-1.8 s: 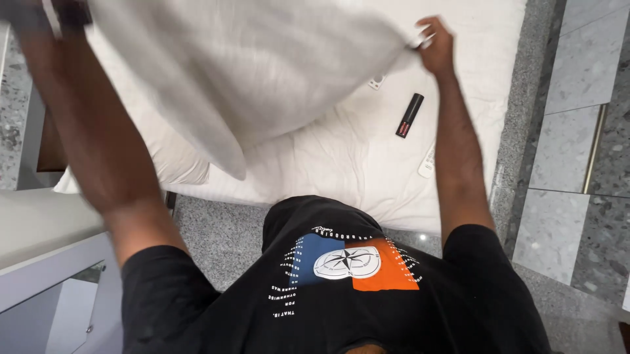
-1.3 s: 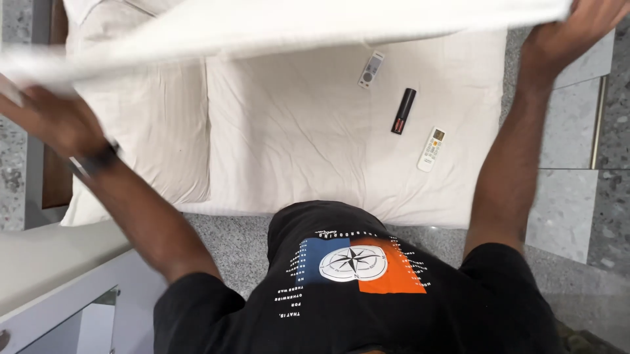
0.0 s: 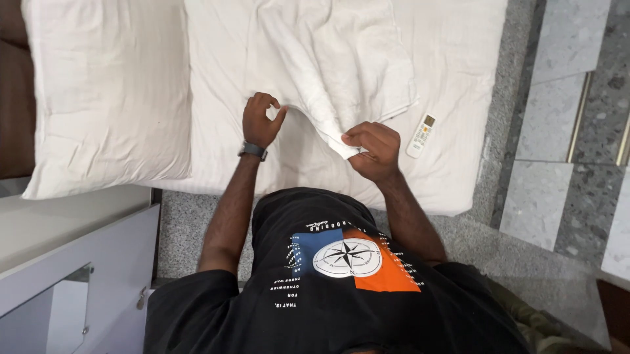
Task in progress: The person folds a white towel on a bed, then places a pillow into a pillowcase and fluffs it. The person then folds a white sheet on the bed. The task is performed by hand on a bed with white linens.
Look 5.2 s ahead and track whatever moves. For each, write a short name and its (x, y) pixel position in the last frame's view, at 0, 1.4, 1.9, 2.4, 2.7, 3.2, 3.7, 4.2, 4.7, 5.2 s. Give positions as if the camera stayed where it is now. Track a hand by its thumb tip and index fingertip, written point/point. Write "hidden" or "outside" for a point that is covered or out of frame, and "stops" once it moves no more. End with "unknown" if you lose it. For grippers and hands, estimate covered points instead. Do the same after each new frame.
white towel: (335, 64) hidden hidden hidden (290, 57) (272, 82) (293, 109) (294, 107) (288, 107) (290, 99)

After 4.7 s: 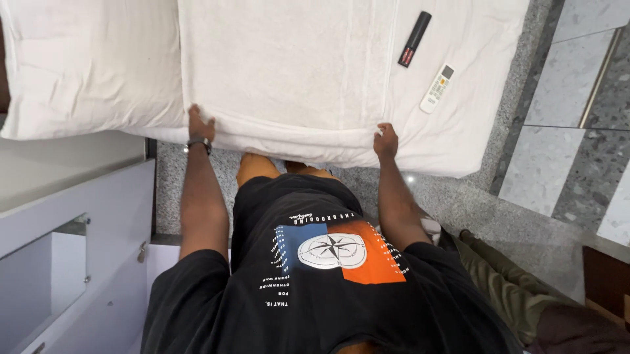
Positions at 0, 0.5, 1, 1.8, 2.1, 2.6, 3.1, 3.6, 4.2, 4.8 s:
white towel: (287, 51) (291, 41) (296, 54) (293, 89) (293, 88) (295, 85) (294, 81) (289, 71) (295, 66) (294, 71)
left hand: (210, 113)/(192, 99) (207, 123)/(189, 104) (206, 124)/(194, 124) (225, 123)/(224, 116) (225, 115)/(218, 106) (233, 125)/(232, 112) (230, 107)/(229, 93) (223, 99)/(222, 86) (220, 63)/(215, 43) (220, 82)/(222, 75)
right hand: (376, 134)/(380, 127) (375, 143)/(377, 138) (379, 144)/(376, 138) (370, 133)/(373, 122) (354, 142)/(357, 130) (352, 140)/(357, 120) (364, 109)/(367, 97) (350, 116)/(350, 96) (360, 82)/(357, 68) (362, 89)/(361, 79)

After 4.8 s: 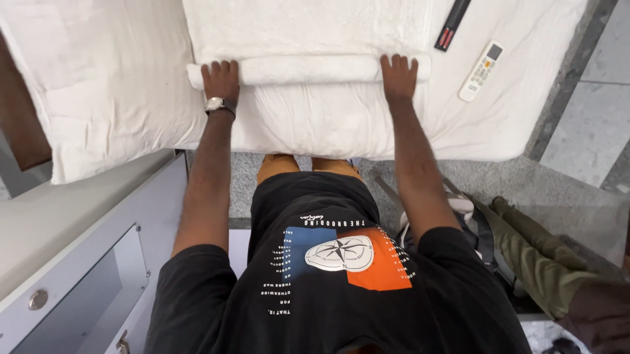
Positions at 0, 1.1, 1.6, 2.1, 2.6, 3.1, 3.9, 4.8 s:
white towel: (308, 49) (305, 86) (305, 84) (306, 78) (308, 78) (306, 62) (310, 48) (304, 9)
left hand: (230, 72)/(231, 64) (238, 127)/(240, 120) (241, 128)/(240, 106) (237, 91)/(232, 86) (241, 124)/(249, 97) (254, 97)/(234, 44) (266, 115)/(259, 87) (265, 40)/outside
right hand: (388, 66)/(385, 54) (386, 119)/(381, 106) (369, 125)/(375, 99) (381, 97)/(377, 92) (347, 127)/(363, 100) (339, 89)/(369, 54) (337, 100)/(344, 76) (329, 43)/outside

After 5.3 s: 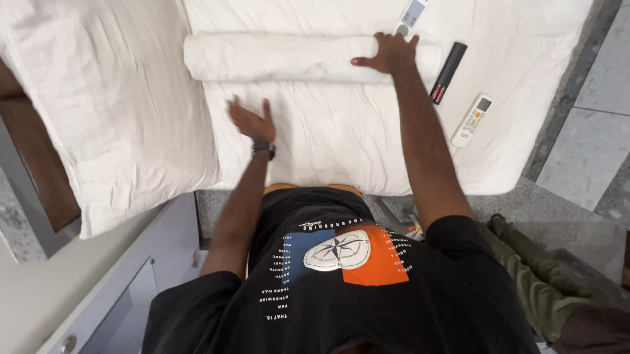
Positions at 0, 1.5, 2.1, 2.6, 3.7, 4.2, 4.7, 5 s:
white towel: (310, 58) (287, 144) (325, 168) (239, 39) (253, 83) stops
white pillow in striped pillowcase: (113, 103) (113, 103) (113, 103) (113, 103) (148, 127) (354, 112) (355, 59) (321, 48)
left hand: (269, 100)/(234, 95) (296, 149)/(296, 140) (314, 66)/(331, 50) outside (128, 167)/(131, 168) (278, 130)/(281, 138) unknown
right hand: (351, 67)/(380, 36) (332, 182)/(332, 158) (341, 132)/(365, 89) (273, 26)/outside (354, 147)/(357, 137) (434, 131)/(486, 109) (367, 141)/(373, 136) (368, 139)/(368, 140)

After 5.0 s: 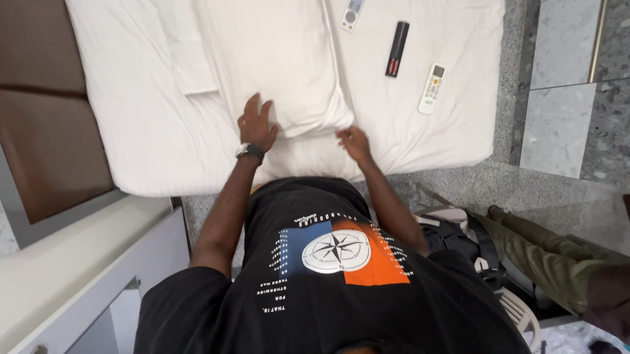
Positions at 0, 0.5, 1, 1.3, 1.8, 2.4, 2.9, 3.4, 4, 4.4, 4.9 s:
white pillow in striped pillowcase: (276, 54) (286, 77) (284, 76) (285, 69) (288, 65) (278, 56) (273, 37) (270, 41) (286, 19) (289, 15) (281, 36)
left hand: (278, 125)/(271, 100) (266, 145)/(243, 116) (262, 141)/(248, 112) (264, 146)/(236, 114) (255, 128)/(258, 105) (280, 100)/(273, 69) (267, 98)/(263, 76) (277, 114)/(272, 90) (305, 73)/(304, 36) (331, 58)/(349, 13) (297, 93)/(313, 72)
right hand: (338, 133)/(338, 134) (324, 124)/(325, 116) (346, 151)/(348, 146) (334, 129)/(337, 123) (308, 129)/(304, 96) (312, 88)/(315, 66) (303, 122)/(310, 94) (294, 147)/(304, 100) (329, 64)/(341, 61) (334, 49)/(352, 14) (325, 95)/(319, 78)

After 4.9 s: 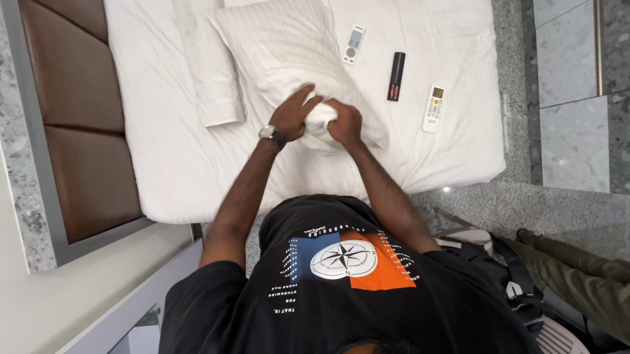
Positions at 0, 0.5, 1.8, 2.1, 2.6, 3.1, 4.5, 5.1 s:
white pillow in striped pillowcase: (290, 67) (290, 76) (283, 91) (285, 94) (273, 97) (262, 92) (296, 83) (294, 79)
left hand: (306, 116)/(320, 96) (265, 117)/(260, 96) (312, 182)/(267, 144) (324, 171)/(292, 131) (273, 141)/(278, 119) (223, 121)/(223, 106) (278, 149)/(247, 121) (293, 141)/(267, 130)
right hand: (333, 116)/(326, 101) (313, 169)/(309, 134) (361, 147)/(361, 132) (356, 129)/(346, 115) (332, 109)/(327, 99) (342, 98)/(343, 91) (320, 136)/(342, 117) (308, 100)/(327, 83)

